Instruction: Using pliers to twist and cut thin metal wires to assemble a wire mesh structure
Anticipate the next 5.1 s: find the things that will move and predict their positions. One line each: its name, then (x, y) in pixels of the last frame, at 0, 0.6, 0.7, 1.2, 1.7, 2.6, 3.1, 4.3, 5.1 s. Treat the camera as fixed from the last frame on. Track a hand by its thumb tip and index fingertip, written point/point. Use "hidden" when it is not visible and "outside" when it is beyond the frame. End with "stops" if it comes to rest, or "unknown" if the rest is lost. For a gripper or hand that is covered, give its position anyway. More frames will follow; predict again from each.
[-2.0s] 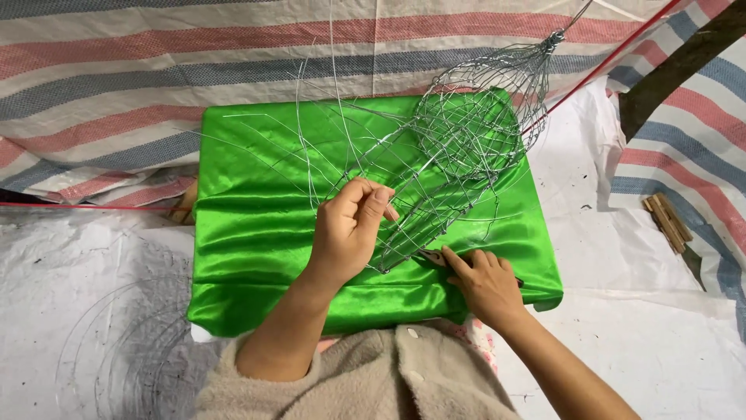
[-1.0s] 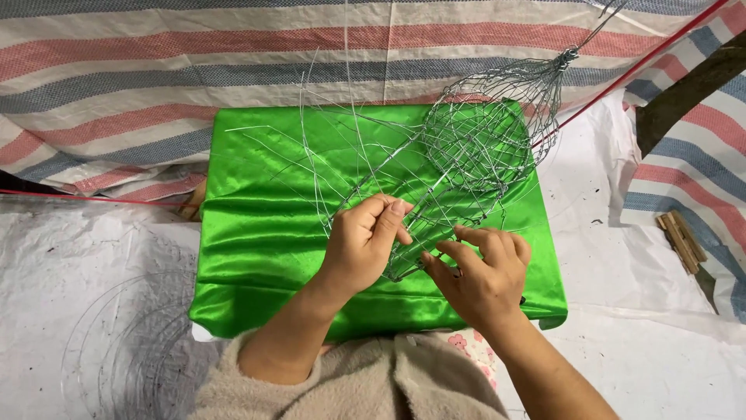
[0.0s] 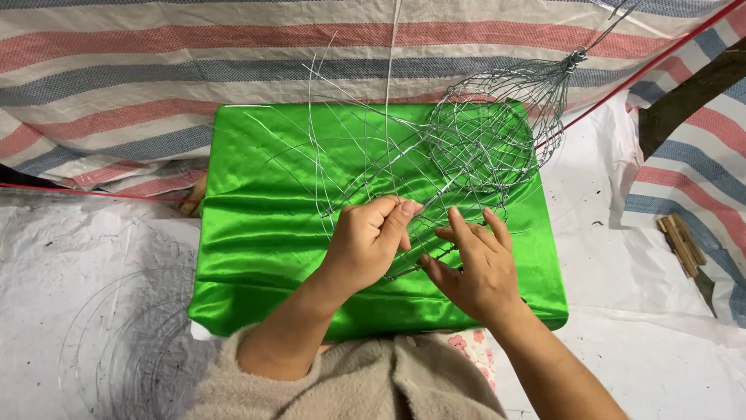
unfinished wire mesh frame with loose wire ends: (420, 208) (418, 210) (418, 210) (421, 209) (421, 212) (419, 224) (430, 231) (430, 225) (445, 223)
left hand: (410, 200)/(415, 235) (403, 203)/(416, 226) (403, 204)/(416, 229) (413, 205)/(419, 234) (420, 207)/(428, 226) (461, 270)/(442, 276) (439, 221)/(448, 208) (449, 269)/(428, 248) (457, 256)/(430, 252)
right hand: (424, 248)/(454, 206) (427, 250)/(445, 214) (429, 251)/(446, 214) (429, 256)/(450, 217) (431, 267)/(457, 226) (440, 215)/(424, 178) (460, 220)/(462, 180) (464, 193)/(467, 148) (608, 66)/(648, 25)

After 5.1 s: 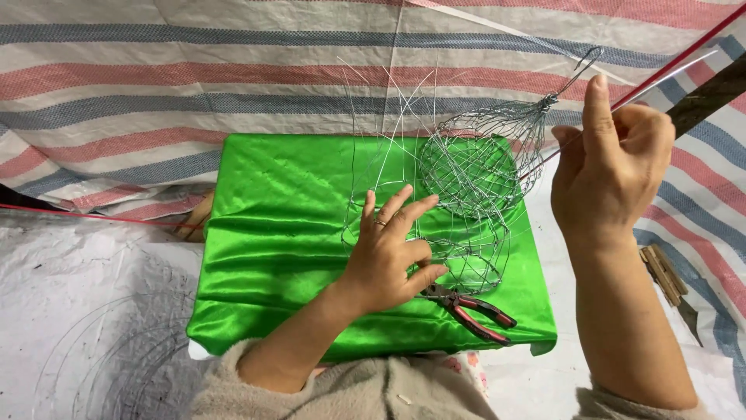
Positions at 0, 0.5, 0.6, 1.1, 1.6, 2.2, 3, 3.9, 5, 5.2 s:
unfinished wire mesh frame with loose wire ends: (434, 239) (451, 243) (452, 242) (453, 238) (451, 241) (450, 237) (444, 241) (447, 238) stops
left hand: (445, 271)/(420, 268) (466, 306)/(444, 273) (465, 313)/(444, 267) (464, 321)/(447, 254) (464, 272)/(439, 261) (455, 257)/(437, 261) (457, 255)/(436, 258) (454, 263)/(429, 265) (443, 266)/(424, 267) (436, 259)/(419, 263)
right hand: (566, 106)/(591, 75) (501, 142)/(522, 117) (498, 147)/(515, 130) (477, 188)/(484, 188) (473, 190)/(490, 211) (481, 200)/(487, 198) (451, 300)/(449, 296) (454, 291)/(451, 294) (462, 301)/(468, 289) (466, 326)/(475, 294)

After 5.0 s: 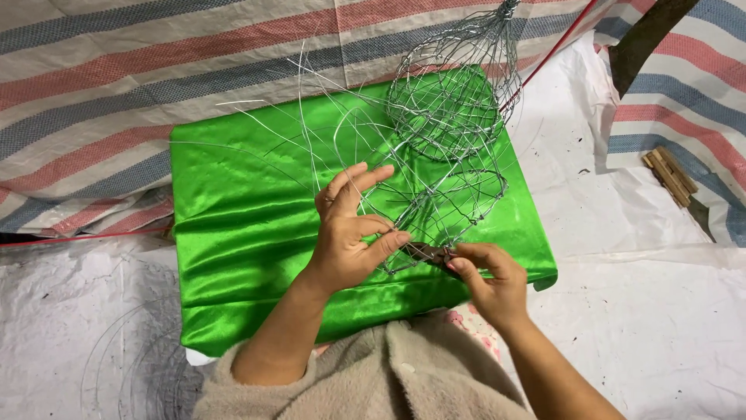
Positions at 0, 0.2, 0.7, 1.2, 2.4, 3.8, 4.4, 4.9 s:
pliers with red and black handles: (448, 258) (450, 259) (482, 281) (455, 284) (452, 268) (449, 276) (453, 277) (458, 278)
left hand: (413, 235)/(395, 238) (404, 228)/(388, 235) (388, 227)/(367, 246) (400, 225)/(375, 248) (414, 229)/(387, 249) (416, 241)/(384, 260) stops
right hand: (450, 260)/(456, 246) (463, 281)/(468, 247) (471, 305)/(455, 288) (448, 308)/(445, 269) (443, 270)/(452, 244) (441, 279)/(447, 267) (454, 289)/(454, 272) (450, 291)/(454, 278)

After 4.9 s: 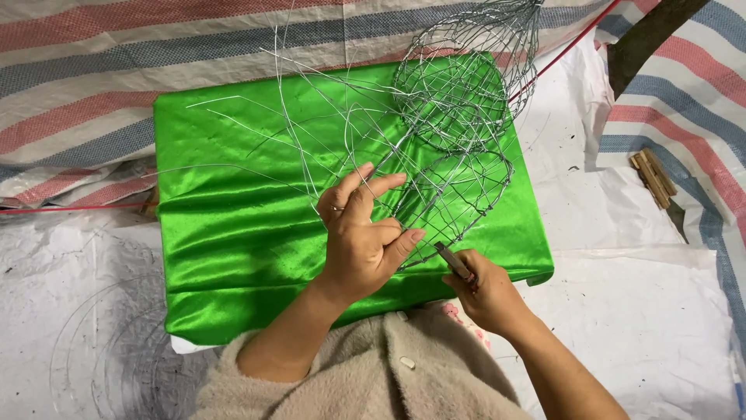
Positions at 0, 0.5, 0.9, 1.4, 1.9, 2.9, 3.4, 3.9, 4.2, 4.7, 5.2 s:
unfinished wire mesh frame with loose wire ends: (422, 187) (415, 176) (415, 174) (422, 180) (421, 180) (414, 187) (416, 186) (413, 176) (418, 180) stops
pliers with red and black handles: (460, 268) (483, 260) (466, 241) (479, 245) stops
left hand: (427, 229)/(393, 246) (419, 208)/(395, 224) (420, 207)/(397, 222) (432, 222)/(407, 227) (445, 227)/(420, 230) (461, 231)/(436, 236) (452, 222)/(433, 231) (417, 193)/(409, 216) (421, 202)/(409, 218) (417, 203)/(409, 212) (409, 183)/(398, 223)
right hand: (447, 280)/(451, 267) (482, 278)/(485, 259) (464, 260)/(471, 227) (451, 238)/(445, 236) (443, 217)/(441, 207) (433, 200)/(432, 196) (453, 224)/(462, 236) (470, 305)/(482, 306) (494, 286)/(493, 282) (432, 233)/(417, 239) (438, 247)/(427, 238)

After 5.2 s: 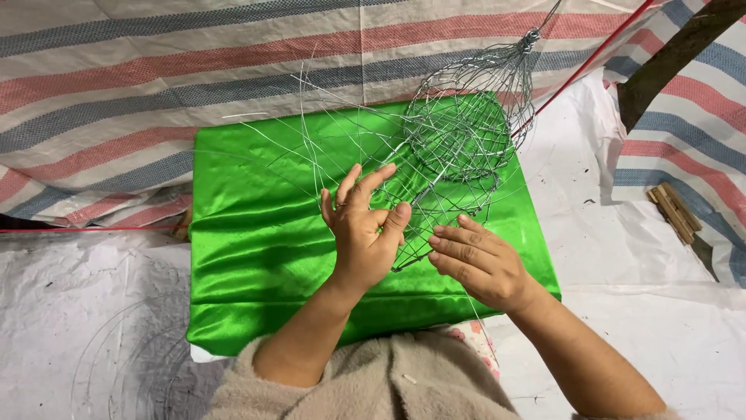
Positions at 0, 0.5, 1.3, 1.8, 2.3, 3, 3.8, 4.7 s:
unfinished wire mesh frame with loose wire ends: (420, 201) (417, 202) (423, 204) (413, 215) (420, 207) (419, 210) stops
left hand: (411, 205)/(401, 243) (397, 192)/(391, 237) (421, 174)/(405, 209) (406, 204)/(408, 193) (413, 194)/(414, 192) (429, 194)/(426, 199) (444, 226)/(433, 236) (462, 257)/(458, 255)
right hand: (437, 265)/(426, 256) (433, 276)/(425, 269) (464, 316)/(462, 330) (439, 188)/(417, 188) (443, 258)/(420, 264) (365, 128)/(354, 148) (401, 109)/(381, 120) (440, 218)/(431, 196)

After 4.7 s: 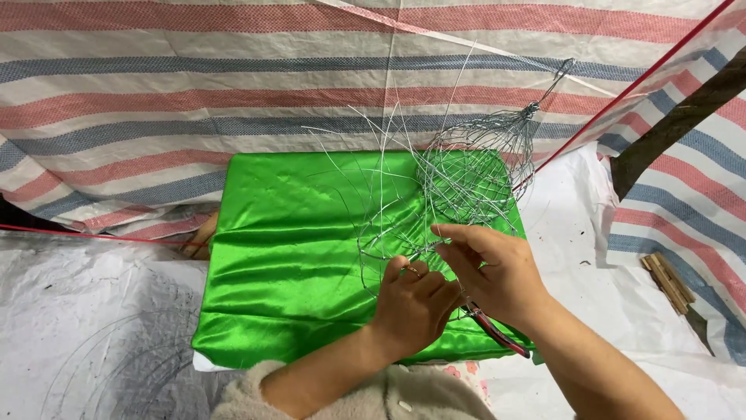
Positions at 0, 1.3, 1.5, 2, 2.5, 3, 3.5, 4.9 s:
unfinished wire mesh frame with loose wire ends: (429, 247) (444, 264) (445, 265) (445, 271) (432, 265) (417, 256) (404, 244) (407, 238)
left hand: (462, 292)/(459, 290) (453, 295)/(447, 272) (443, 277)/(448, 260) (457, 268)/(456, 221) (432, 244)/(431, 219) (425, 247)/(425, 242) (415, 254)/(401, 251) (399, 235)/(389, 243)
right hand: (445, 253)/(438, 232) (467, 253)/(464, 208) (460, 255)/(459, 207) (456, 294)/(459, 248) (458, 263)/(466, 219) (434, 245)/(437, 194) (430, 249)/(439, 230) (480, 276)/(493, 265)

